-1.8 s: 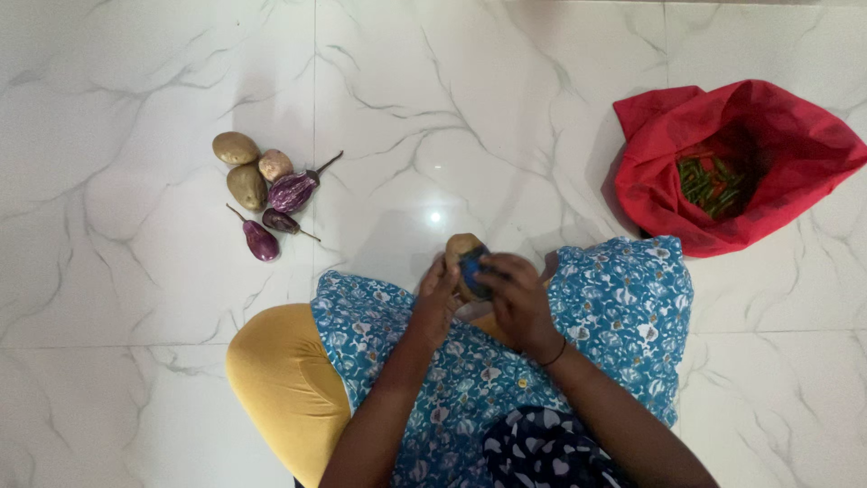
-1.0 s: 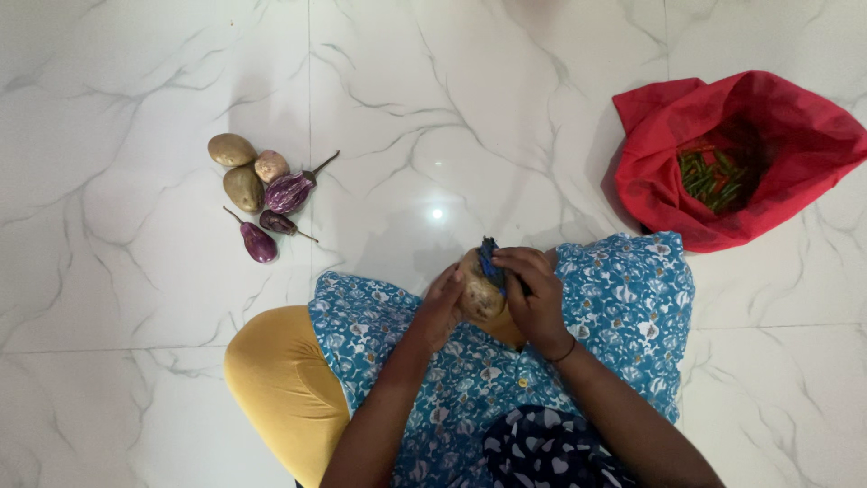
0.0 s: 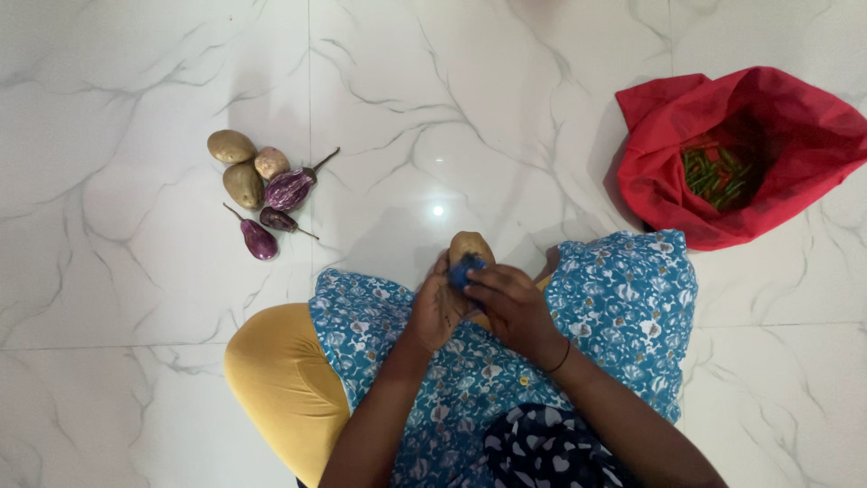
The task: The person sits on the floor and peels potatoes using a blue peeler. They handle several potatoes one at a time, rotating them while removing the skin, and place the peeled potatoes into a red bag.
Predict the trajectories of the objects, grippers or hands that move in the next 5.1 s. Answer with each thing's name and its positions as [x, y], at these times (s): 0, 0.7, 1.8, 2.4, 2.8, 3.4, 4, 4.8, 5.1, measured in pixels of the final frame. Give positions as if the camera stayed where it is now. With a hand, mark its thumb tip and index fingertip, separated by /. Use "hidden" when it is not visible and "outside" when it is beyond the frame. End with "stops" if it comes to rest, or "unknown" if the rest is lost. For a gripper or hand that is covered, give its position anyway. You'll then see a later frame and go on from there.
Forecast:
large potato with dark spots: [469, 258] [466, 257] [460, 259] [240, 223] [209, 232] [190, 236] stops
blue cloth scrubber: [466, 271] [465, 280] [500, 273] [582, 263] [577, 264] [659, 330] [593, 339] [585, 354] [598, 351]
left hand: [447, 271]/[465, 246] [453, 265]/[445, 242] [461, 270]/[448, 238] [267, 197]/[265, 191] [231, 217]/[223, 217] [210, 205]/[189, 200] [542, 132]/[564, 116] [740, 190]/[753, 172] [749, 179]/[749, 171]
right hand: [478, 300]/[468, 288] [481, 298]/[466, 295] [509, 260]/[502, 249] [589, 236]/[579, 220] [586, 242]/[576, 226] [653, 297]/[630, 284] [573, 324]/[550, 309] [543, 331]/[520, 321] [546, 323]/[524, 313]

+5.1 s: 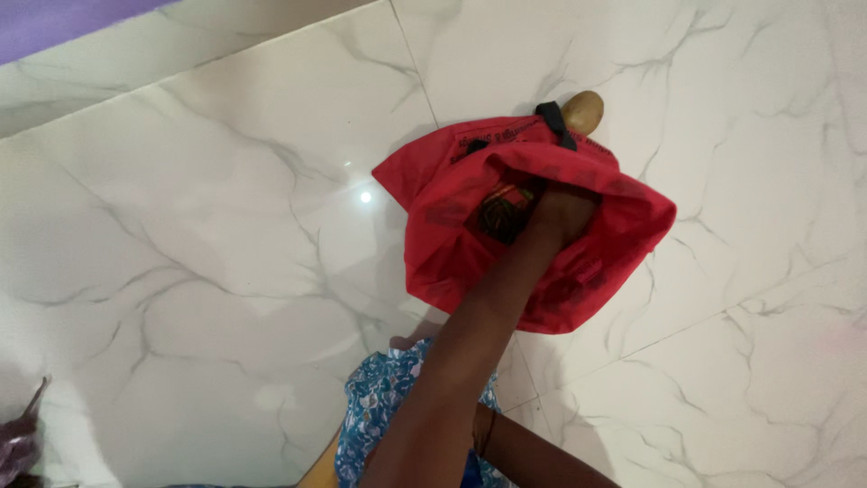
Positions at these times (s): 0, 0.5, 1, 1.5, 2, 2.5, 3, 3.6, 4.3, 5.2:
small potato: hidden hidden [264, 377] [301, 396] [323, 362] [322, 366] [315, 369] [310, 370] stops
blue cloth scrubber: [470, 469] [448, 465] [447, 472] outside [308, 395] [268, 422] [281, 411] [280, 411] [283, 411] [292, 395]
left hand: [596, 191]/[595, 180] [540, 274]/[560, 245] [274, 383]/[262, 345] [273, 398]/[304, 369] [302, 357]/[321, 337] [308, 354]/[324, 338] [297, 363]/[315, 339] [291, 373]/[311, 343] [288, 383]/[307, 347] [288, 381]/[305, 345]
right hand: [403, 460]/[381, 450] [410, 473]/[379, 469] [412, 464]/[381, 458] [412, 464]/[406, 445] [309, 390]/[310, 373] [282, 441]/[273, 423] [293, 422]/[288, 398] [298, 429]/[285, 406] [296, 433]/[285, 401] [315, 415]/[293, 393]

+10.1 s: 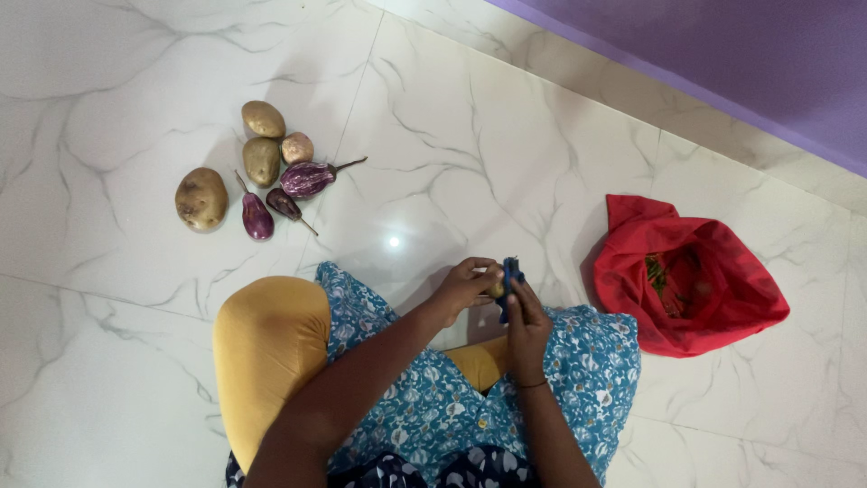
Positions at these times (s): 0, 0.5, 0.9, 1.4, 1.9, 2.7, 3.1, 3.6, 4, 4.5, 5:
left hand: [500, 273]/[495, 266] [504, 274]/[499, 264] [505, 274]/[500, 263] [508, 286]/[506, 259] [508, 305]/[505, 262] [503, 298]/[501, 268] [505, 295]/[502, 269] [494, 270]/[499, 269] [497, 286]/[493, 277] [490, 269]/[493, 270] [495, 278]/[487, 266]
right hand: [511, 298]/[512, 279] [513, 299]/[515, 283] [519, 299]/[535, 276] [524, 292]/[522, 273] [528, 293]/[527, 277] [521, 292]/[520, 274] [515, 297]/[518, 275] stops

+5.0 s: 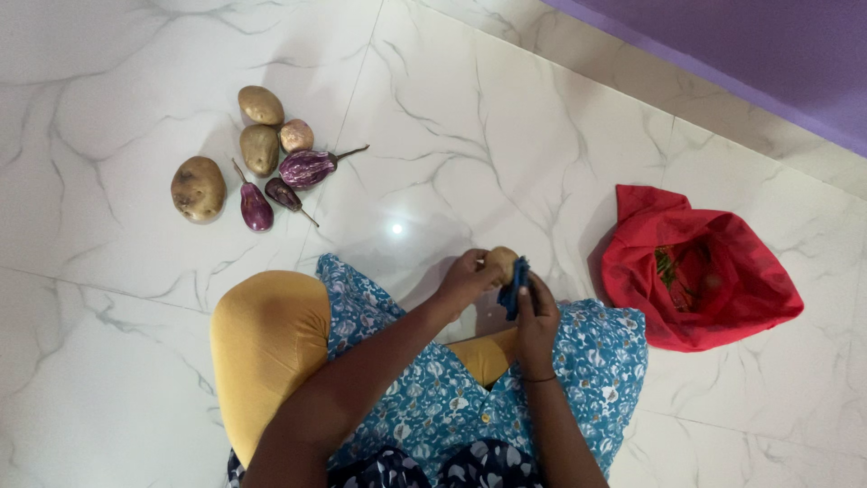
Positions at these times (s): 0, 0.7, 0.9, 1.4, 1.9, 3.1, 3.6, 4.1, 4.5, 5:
small potato: [501, 264] [500, 264] [499, 264] [499, 268] [499, 268] [507, 284] [503, 272] [512, 280] [495, 283] [462, 279]
blue cloth scrubber: [516, 286] [511, 291] [511, 289] [512, 290] [513, 288] [521, 293] [515, 289] [524, 291] [506, 292] [480, 287]
left hand: [502, 270]/[494, 258] [501, 267]/[493, 262] [503, 271]/[497, 251] [506, 273]/[493, 260] [508, 279]/[490, 257] [511, 295]/[504, 265] [511, 282]/[500, 253] [511, 294]/[511, 256] [492, 306]/[508, 261] [454, 303]/[478, 259]
right hand: [523, 290]/[525, 272] [517, 292]/[522, 276] [518, 291]/[523, 276] [518, 290]/[523, 274] [520, 286]/[517, 272] [527, 287]/[522, 274] [521, 291]/[522, 275] [528, 292]/[529, 274] [512, 294]/[511, 277] [476, 300]/[476, 282]

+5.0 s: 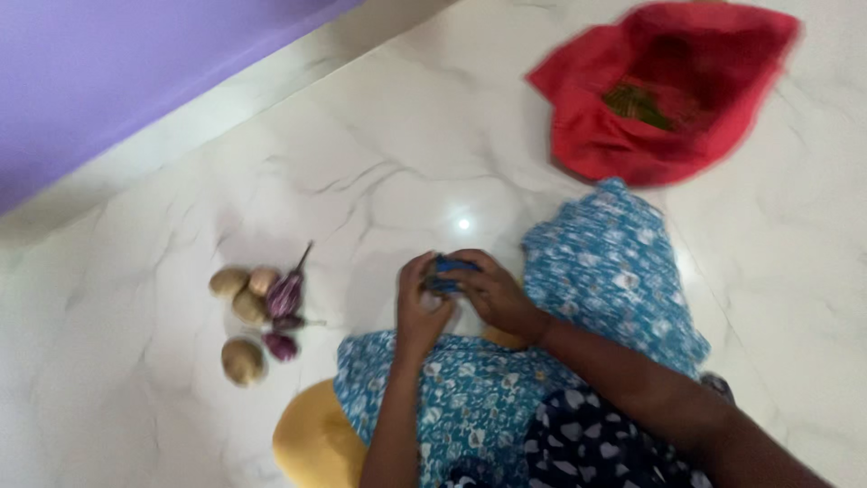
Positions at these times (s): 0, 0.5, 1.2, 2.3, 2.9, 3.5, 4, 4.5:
small potato: [435, 278] [409, 303] [407, 307] [411, 300] [407, 305] [397, 303] [407, 303] [408, 304]
blue cloth scrubber: [452, 274] [431, 292] [423, 289] [431, 289] [425, 290] [419, 287] [426, 293] [420, 285]
left hand: [448, 299]/[432, 253] [416, 321]/[399, 278] [399, 306]/[404, 288] [417, 314]/[405, 286] [417, 317]/[403, 293] [405, 313]/[390, 291] [415, 313]/[401, 291] [417, 315]/[405, 293]
right hand: [459, 286]/[444, 273] [430, 295]/[424, 283] [429, 295]/[419, 280] [428, 282]/[423, 272] [422, 297]/[416, 283] stops

